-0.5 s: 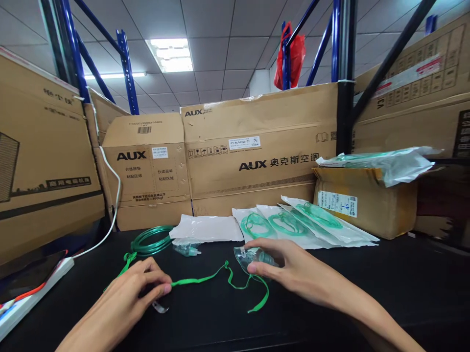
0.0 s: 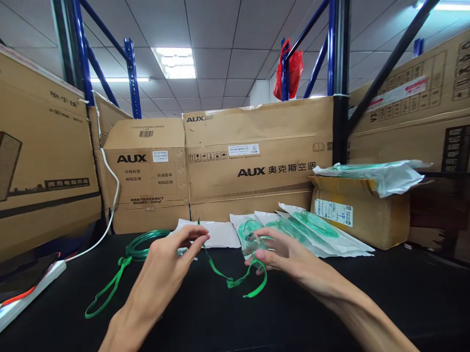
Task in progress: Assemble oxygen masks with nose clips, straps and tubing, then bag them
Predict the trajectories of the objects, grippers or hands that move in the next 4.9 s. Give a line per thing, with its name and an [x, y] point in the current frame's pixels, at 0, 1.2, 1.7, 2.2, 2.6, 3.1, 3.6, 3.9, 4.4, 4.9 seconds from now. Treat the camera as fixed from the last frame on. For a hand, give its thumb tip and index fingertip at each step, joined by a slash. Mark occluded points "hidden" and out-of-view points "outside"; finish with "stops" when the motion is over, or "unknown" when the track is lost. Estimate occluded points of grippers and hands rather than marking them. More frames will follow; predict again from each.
clear oxygen mask: [254, 248] [250, 255] [252, 255] [252, 251] [253, 259] [252, 277] [256, 265] [257, 261] [258, 265] [259, 271]
green elastic strap: [229, 281] [230, 291] [234, 284] [240, 285] [235, 288] [232, 275] [238, 257] [222, 288] [233, 262] [232, 270]
left hand: [202, 239]/[204, 237] [227, 246]/[230, 246] [226, 250]/[235, 248] [233, 253]/[241, 250] [233, 252]/[239, 249] [233, 254]/[244, 252] [233, 250]/[242, 244] [234, 252]/[241, 259] [247, 262]/[249, 243] [246, 264]/[254, 250]
right hand: [253, 251]/[248, 240] [257, 234]/[249, 242] [258, 237]/[254, 245] [258, 247]/[252, 236] [255, 286]/[248, 240] [246, 251]/[242, 254] [253, 250]/[251, 255] [255, 249]/[251, 254] [253, 250]/[249, 254] [254, 253]/[250, 260]

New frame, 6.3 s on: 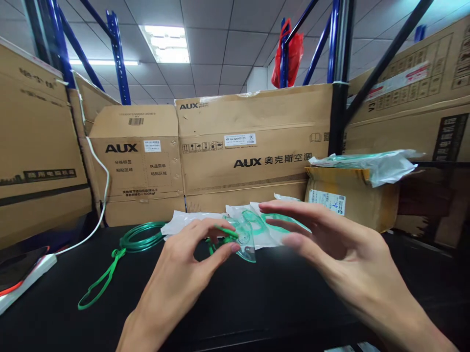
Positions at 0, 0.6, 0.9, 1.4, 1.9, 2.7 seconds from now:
clear oxygen mask: [243, 240] [255, 231] [278, 223] [265, 254] [254, 277] [254, 279]
green elastic strap: [224, 238] [231, 252] [226, 246] [222, 281] [219, 311] [217, 314]
left hand: [235, 244]/[235, 232] [234, 250]/[232, 230] [202, 256]/[203, 256] [174, 256]/[182, 253] [153, 242]/[150, 240] [147, 228]/[143, 230]
right hand: [276, 228]/[271, 208] [243, 243]/[255, 221] [271, 230]/[277, 218] unknown

